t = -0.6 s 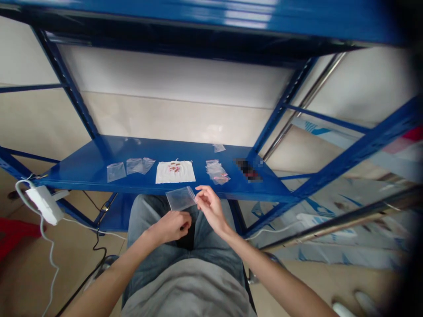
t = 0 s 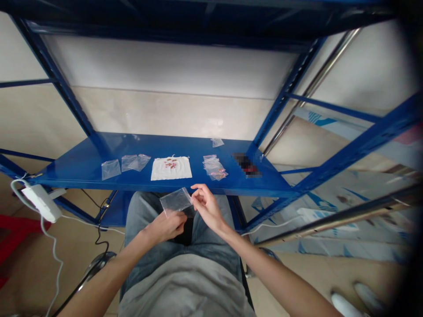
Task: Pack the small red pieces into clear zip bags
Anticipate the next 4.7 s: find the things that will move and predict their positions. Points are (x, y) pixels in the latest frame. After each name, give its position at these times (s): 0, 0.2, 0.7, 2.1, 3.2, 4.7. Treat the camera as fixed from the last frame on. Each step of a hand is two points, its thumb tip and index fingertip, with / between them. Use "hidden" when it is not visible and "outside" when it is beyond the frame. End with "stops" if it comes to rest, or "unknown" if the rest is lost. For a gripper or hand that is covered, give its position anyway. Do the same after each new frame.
clear zip bag: (176, 202) (177, 205) (177, 206) hidden (164, 198) (161, 196)
left hand: (181, 223)/(182, 227) (181, 214)/(181, 218) (181, 217)/(177, 221) (180, 215)/(183, 215) (176, 197)/(176, 194) (172, 189)/(172, 189)
right hand: (192, 198)/(193, 189) (192, 198)/(192, 187) (191, 199)/(190, 188) (184, 220)/(174, 220) (173, 163)/(173, 165) (177, 163)/(175, 162)

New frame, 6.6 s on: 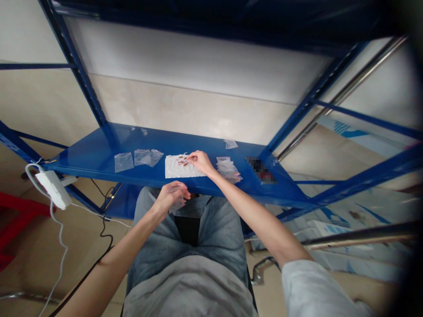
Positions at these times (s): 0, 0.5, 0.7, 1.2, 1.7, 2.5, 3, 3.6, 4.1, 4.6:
clear zip bag: (176, 198) (176, 199) (176, 200) (178, 200) (176, 198) (176, 199) (177, 199) (187, 208) (190, 214) (195, 192)
left hand: (188, 187)/(187, 189) (189, 191)/(187, 192) (189, 191)/(188, 192) (190, 191)/(190, 191) (188, 187)/(188, 191) (185, 186)/(187, 187) (187, 187)/(186, 190) (199, 210)/(197, 211) (203, 211)/(204, 209) (202, 203)/(201, 203)
right hand: (189, 160)/(187, 160) (188, 160)/(187, 161) (183, 163)/(182, 164) (189, 159)/(186, 159) (185, 161)/(185, 161) (184, 164)/(185, 164) (184, 166)/(185, 166) (191, 200)/(191, 201) (198, 202)/(197, 206) (206, 193)/(205, 188)

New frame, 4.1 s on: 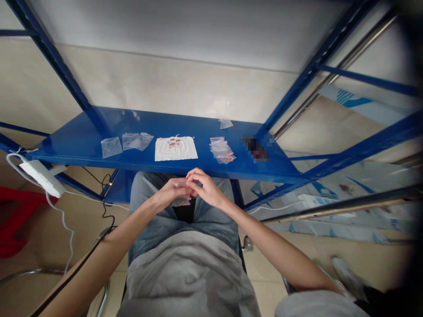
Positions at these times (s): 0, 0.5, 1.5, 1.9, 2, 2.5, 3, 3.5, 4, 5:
clear zip bag: (181, 194) (185, 173) (184, 171) (185, 171) (185, 170) (182, 171) (183, 176) (187, 184) (188, 187) (187, 193)
left hand: (193, 190)/(196, 188) (192, 183)/(192, 183) (191, 184)/(190, 189) (190, 185)/(189, 191) (191, 185)/(190, 191) (193, 184)/(191, 190) (181, 171)/(182, 180) (183, 175)/(183, 185) (185, 177)/(185, 187) (189, 182)/(188, 189)
right hand: (188, 182)/(187, 186) (195, 172)/(195, 168) (193, 174)/(190, 176) (194, 174)/(193, 173) (194, 174)/(192, 173) (192, 175)/(190, 176) (190, 179)/(190, 182) (197, 173)/(194, 181) (196, 174)/(195, 183) (189, 181)/(190, 190)

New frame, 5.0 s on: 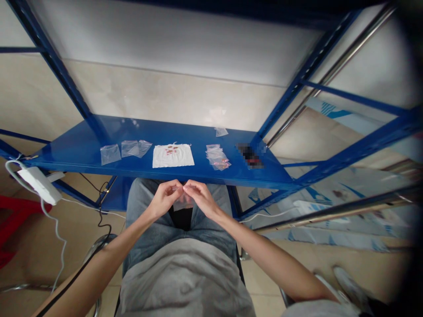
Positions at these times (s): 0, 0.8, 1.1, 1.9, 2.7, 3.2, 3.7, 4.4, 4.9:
clear zip bag: (183, 199) (183, 197) (188, 195) (217, 155) stops
clear zip bag: (143, 149) (143, 149) (143, 149) (143, 149) (142, 147) (183, 200) hidden hidden (162, 185)
left hand: (185, 188)/(184, 195) (184, 186)/(183, 192) (185, 187)/(184, 196) (185, 204)/(183, 207) (186, 199)/(189, 200) (190, 191)/(196, 196) (185, 200)/(189, 196) (180, 195)/(181, 193) (171, 173)/(175, 172)
right hand: (185, 187)/(186, 196) (188, 182)/(184, 190) (191, 180)/(190, 187) (204, 139)/(204, 132) (150, 140)/(147, 136) (189, 188)/(186, 184) (187, 200)/(178, 202) (180, 200)/(174, 203) (176, 147)/(175, 148)

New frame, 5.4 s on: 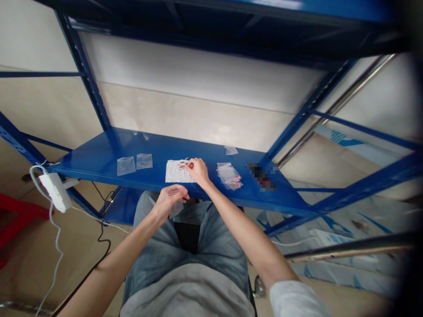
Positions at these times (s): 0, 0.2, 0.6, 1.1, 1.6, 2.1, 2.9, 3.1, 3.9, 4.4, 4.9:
right hand: (187, 165)/(188, 167) (187, 165)/(189, 168) (185, 164)/(187, 165) (185, 169)/(183, 171) (186, 165)/(186, 166) (179, 183)/(180, 183) (187, 161)/(185, 161) (185, 163)/(184, 163) (187, 160)/(186, 161) (184, 160)/(183, 161) (177, 188)/(178, 188)

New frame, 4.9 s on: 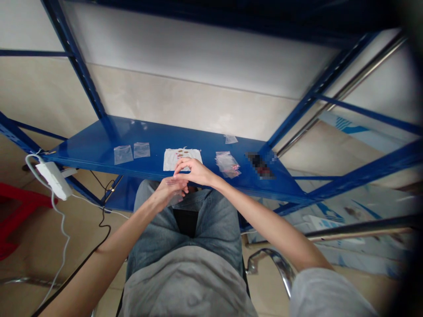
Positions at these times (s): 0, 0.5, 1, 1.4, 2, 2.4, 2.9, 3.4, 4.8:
clear zip bag: (176, 193) (174, 191) (174, 189) (179, 195) (199, 196) (195, 199) (195, 198) (195, 204) (196, 205)
left hand: (187, 183)/(187, 184) (188, 182)/(188, 184) (185, 177)/(186, 179) (195, 198)/(192, 197) (203, 202)/(204, 200) (194, 188)/(195, 193) (193, 189)/(194, 194) (200, 194)/(199, 201) (199, 195)/(198, 203)
right hand: (175, 176)/(176, 176) (191, 148)/(188, 148) (185, 150)/(185, 149) (183, 189)/(182, 189) (208, 184)/(206, 183) (204, 190)/(203, 185) (206, 189)/(204, 195) (200, 194)/(200, 202) (202, 193)/(200, 200)

